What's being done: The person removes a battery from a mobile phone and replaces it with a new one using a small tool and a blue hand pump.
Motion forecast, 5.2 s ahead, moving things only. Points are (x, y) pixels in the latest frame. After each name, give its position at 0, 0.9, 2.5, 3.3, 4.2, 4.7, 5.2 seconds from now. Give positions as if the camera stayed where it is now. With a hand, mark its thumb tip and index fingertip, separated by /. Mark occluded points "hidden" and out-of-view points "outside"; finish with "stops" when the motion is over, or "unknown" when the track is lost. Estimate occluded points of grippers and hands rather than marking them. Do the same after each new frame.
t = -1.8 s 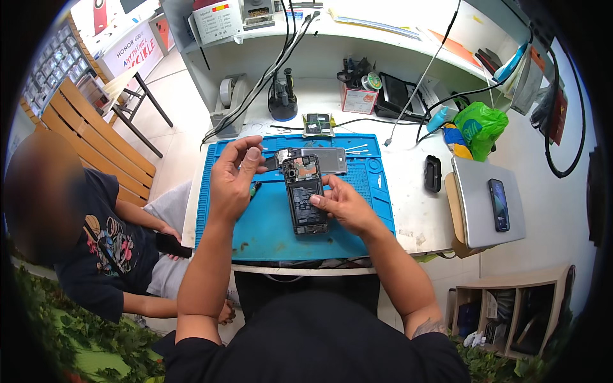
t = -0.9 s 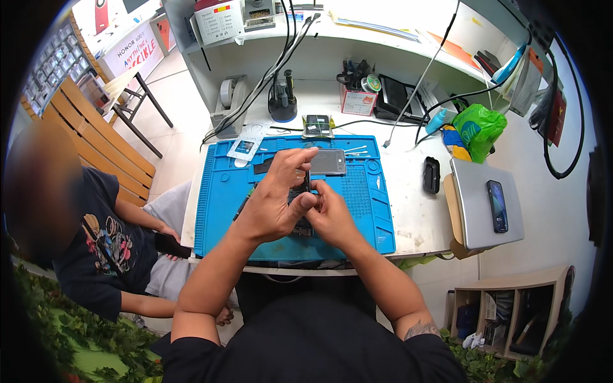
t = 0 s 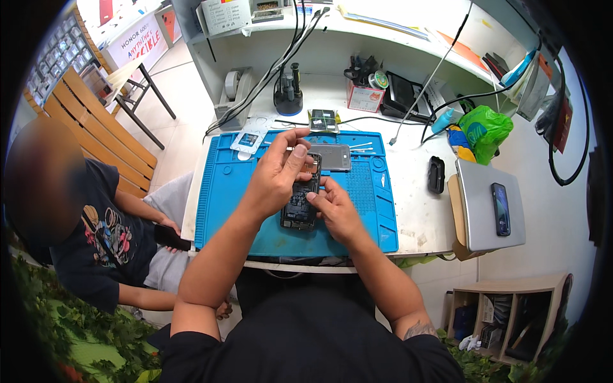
opened phone with exposed battery: (302, 191) (300, 193) (301, 206) stops
green solder wire spool: (379, 79) (379, 79) (379, 79) (375, 77) (405, 84) (401, 88) (397, 93)
small black clamp: (366, 66) (366, 66) (366, 66) (366, 66) (366, 66) (365, 65) (387, 50)
left hand: (301, 146)/(308, 134) (294, 205)/(291, 182) (299, 216)/(286, 190) (282, 210)/(272, 189) stops
right hand: (307, 194)/(304, 184) (316, 186)/(314, 174) (314, 197)/(318, 184) (382, 70)/(382, 71) (395, 74)/(405, 75) (353, 83)/(372, 64) (383, 57)/(390, 51)

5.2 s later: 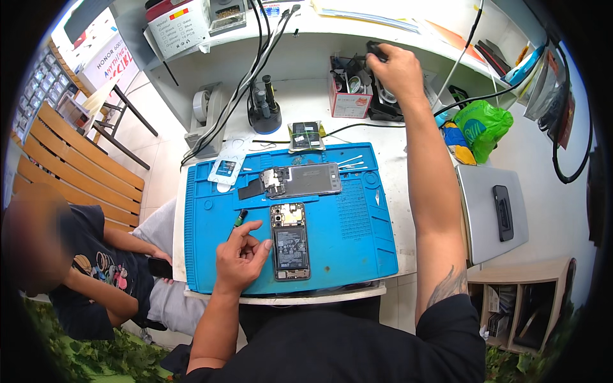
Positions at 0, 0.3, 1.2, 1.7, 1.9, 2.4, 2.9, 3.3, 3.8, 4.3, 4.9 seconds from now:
red and white cardboard box: (351, 98) (351, 98) (344, 98) (326, 102) stops
small black clamp: (376, 51) (398, 77) hidden hidden hidden hidden hidden hidden hidden hidden hidden
right hand: (370, 55)/(377, 47) (395, 80)/(399, 74) (351, 102)/(342, 96) (353, 100)/(350, 100) (335, 94)/(339, 92) (346, 96)/(346, 89) (344, 63)/(347, 60) (314, 69)/(306, 65) (351, 99)/(352, 93) (343, 99)/(356, 106) (352, 103)/(359, 103)

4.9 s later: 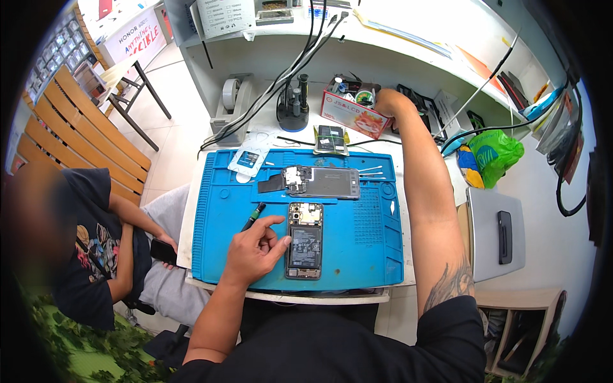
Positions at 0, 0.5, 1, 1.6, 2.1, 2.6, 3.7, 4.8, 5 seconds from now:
right hand: (375, 114)/(382, 115) (376, 108)/(379, 109) (383, 105)/(377, 96) (383, 99)/(385, 92) (383, 94)/(385, 88) (384, 90)/(382, 86) (359, 104)/(359, 106) (348, 99)/(356, 101) (353, 96)/(365, 97)

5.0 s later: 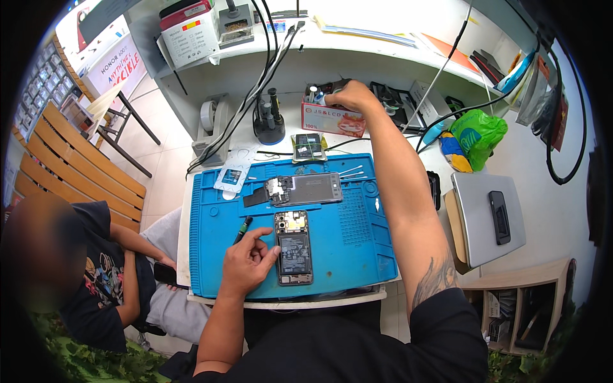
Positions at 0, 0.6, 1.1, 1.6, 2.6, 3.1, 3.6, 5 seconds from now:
left hand: (278, 250)/(269, 232) (272, 251)/(264, 228) (324, 150)/(327, 125) (314, 145)/(319, 126) (345, 119)/(351, 109) (336, 106)/(335, 94) (348, 103)/(341, 99) (337, 85)/(334, 82)
right hand: (326, 101)/(339, 100) (344, 105)/(350, 80) (353, 128)/(354, 77) (352, 143)/(353, 87) (356, 141)/(365, 86) (357, 140)/(362, 86) (353, 138)/(361, 84) (346, 130)/(363, 76)

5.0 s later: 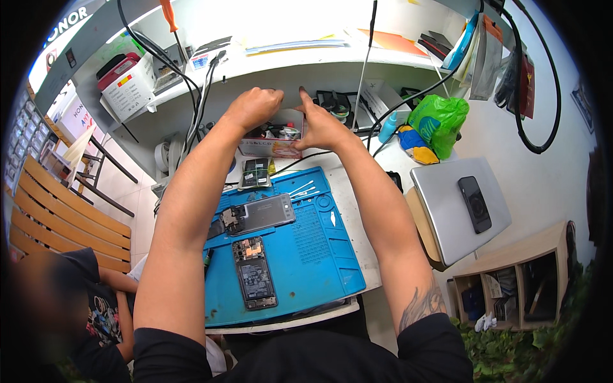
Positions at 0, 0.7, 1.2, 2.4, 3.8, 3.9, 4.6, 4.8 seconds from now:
opened phone with exposed battery: (255, 273) (255, 273) (255, 273) (256, 273) (242, 274) stops
flat metal pry tool: hidden (253, 163) (209, 278) (213, 281) (216, 272) stops
left hand: (277, 103)/(275, 100) (233, 152)/(226, 146) (216, 279)/(211, 277) (227, 287)/(217, 274) (238, 287)/(240, 274) (243, 287)/(245, 275) (255, 282)/(256, 271) (255, 280)/(255, 270)
right hand: (294, 146)/(303, 88) (280, 179)/(273, 175) (287, 279)/(286, 277) (276, 278)/(274, 263) (264, 276)/(256, 258) (264, 278)/(256, 258) (262, 271)/(260, 264) (258, 271)/(260, 265)

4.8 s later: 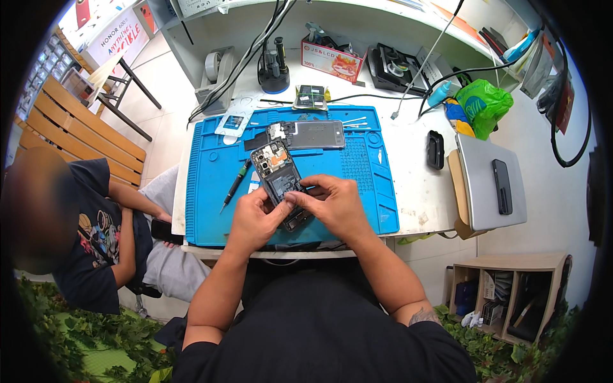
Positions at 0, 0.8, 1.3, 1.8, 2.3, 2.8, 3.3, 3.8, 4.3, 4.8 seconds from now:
opened phone with exposed battery: (282, 186) (281, 188) (274, 181) (272, 179) (277, 180) (281, 181) (288, 177) (290, 176) (292, 175) (292, 183)
left hand: (293, 200)/(294, 190) (290, 194)/(292, 187) (284, 187)/(285, 180) (280, 185)/(281, 177) (289, 190)/(287, 178) (286, 189)/(290, 177) (290, 186)/(270, 169) (299, 184)/(294, 181) (297, 181)/(294, 185) (297, 185)/(294, 191)
right hand: (298, 191)/(300, 186) (305, 190)/(310, 193) (297, 193)/(303, 187) (301, 186)/(303, 185) (292, 175)/(299, 175) (303, 163)/(303, 175) (303, 169)/(295, 176) (301, 168)/(294, 177) (302, 170)/(296, 173) (301, 201)/(293, 179)

